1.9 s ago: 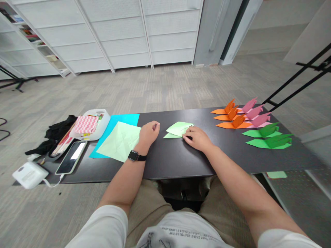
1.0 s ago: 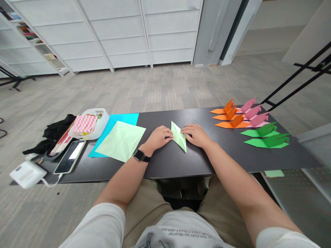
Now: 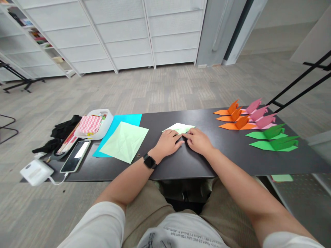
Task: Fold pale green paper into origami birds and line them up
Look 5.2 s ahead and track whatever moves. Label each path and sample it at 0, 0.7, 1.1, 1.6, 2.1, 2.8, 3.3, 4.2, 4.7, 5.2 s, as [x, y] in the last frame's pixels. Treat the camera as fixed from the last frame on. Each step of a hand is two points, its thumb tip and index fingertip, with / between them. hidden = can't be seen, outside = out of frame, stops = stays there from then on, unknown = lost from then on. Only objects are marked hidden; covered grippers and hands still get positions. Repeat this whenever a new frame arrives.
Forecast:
pale green folded origami paper: [179, 129] [180, 129] [180, 129] [180, 129] [181, 130] [180, 130] [181, 133] [182, 136] stops
left hand: [184, 142]/[183, 137] [182, 142]/[182, 138] [182, 142]/[182, 138] [183, 142]/[183, 138] [178, 138]/[179, 136] [169, 131]/[168, 131] [178, 138]/[178, 137] [180, 138]/[179, 139] stops
right hand: [188, 139]/[181, 135] [200, 132]/[194, 128] [203, 130]/[197, 127] [200, 131]/[196, 127] [187, 137]/[183, 134] [187, 137]/[183, 134] [187, 138]/[185, 138] [186, 138]/[187, 140] [186, 137]/[186, 136] [187, 138]/[186, 135]

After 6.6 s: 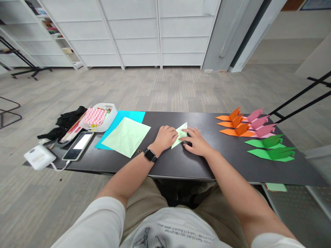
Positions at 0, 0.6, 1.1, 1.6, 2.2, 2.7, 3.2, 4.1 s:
pale green folded origami paper: [180, 135] [183, 137] stops
left hand: [178, 136]/[178, 136] [183, 143]/[183, 137] [182, 139]/[184, 137] [182, 139]/[183, 137] [183, 140]/[183, 137] [182, 140]/[184, 137] [179, 140]/[179, 136] [178, 139]/[178, 140]
right hand: [185, 144]/[179, 141] [188, 140]/[186, 140] [188, 140]/[187, 141] [187, 139]/[186, 138] [187, 140]/[186, 133] [190, 137]/[189, 134] [188, 139]/[186, 136] [188, 140]/[186, 135]

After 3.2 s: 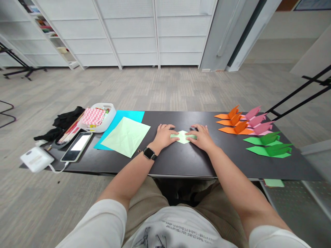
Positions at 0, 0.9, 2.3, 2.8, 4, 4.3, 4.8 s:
left hand: [179, 139]/[178, 135] [178, 137]/[178, 139] [183, 140]/[184, 139] [184, 143]/[185, 140] [181, 137]/[181, 138] stops

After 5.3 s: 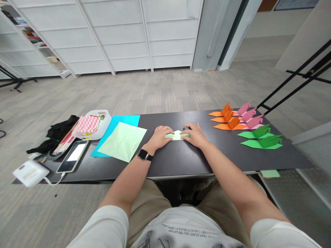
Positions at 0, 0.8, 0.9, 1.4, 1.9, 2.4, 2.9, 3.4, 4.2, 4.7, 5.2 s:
left hand: [173, 138]/[174, 135] [181, 140]/[182, 135] [180, 140]/[183, 137] [178, 142]/[180, 138] [177, 139]/[178, 140] [177, 139]/[178, 137] [178, 139]/[178, 137] [173, 140]/[175, 135] [177, 140]/[178, 140] stops

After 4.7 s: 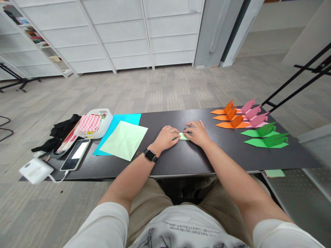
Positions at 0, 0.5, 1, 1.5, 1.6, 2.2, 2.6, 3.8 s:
pale green folded origami paper: [183, 136] [183, 136] [183, 136] [180, 124] [176, 120] [178, 128] [178, 128] [181, 127]
left hand: [179, 138]/[181, 139] [180, 137]/[180, 138] [180, 135]/[182, 134] [174, 128]/[174, 128] [170, 125]/[170, 126] [176, 130]/[176, 130] [177, 131]/[178, 130] [181, 131]/[179, 133]
right hand: [184, 133]/[183, 134] [185, 134]/[184, 134] [184, 137]/[184, 136] [191, 126]/[190, 118] [195, 124]/[195, 115] [182, 132]/[180, 129] [183, 133]/[179, 131] [184, 130]/[186, 132]

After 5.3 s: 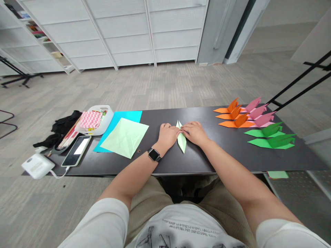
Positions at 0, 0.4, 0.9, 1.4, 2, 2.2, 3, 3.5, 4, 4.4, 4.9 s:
pale green folded origami paper: [181, 136] [181, 137] [181, 137] [181, 136] [181, 136] [181, 136] [182, 137] [181, 137] [181, 138] [182, 138] [184, 130]
left hand: [181, 132]/[179, 134] [179, 133]/[181, 128] [179, 132]/[180, 125] [177, 139]/[183, 137] [178, 137]/[181, 136] [179, 135]/[179, 135] [179, 134]/[177, 134] [178, 135]/[179, 131] [178, 136]/[178, 130] [179, 137]/[180, 136] [179, 129]/[180, 130]
right hand: [182, 132]/[180, 131] [182, 132]/[179, 128] [182, 132]/[177, 126] [184, 131]/[179, 127] [185, 137]/[183, 136] [184, 135]/[183, 134] [183, 134]/[186, 136] [183, 134]/[183, 129] stops

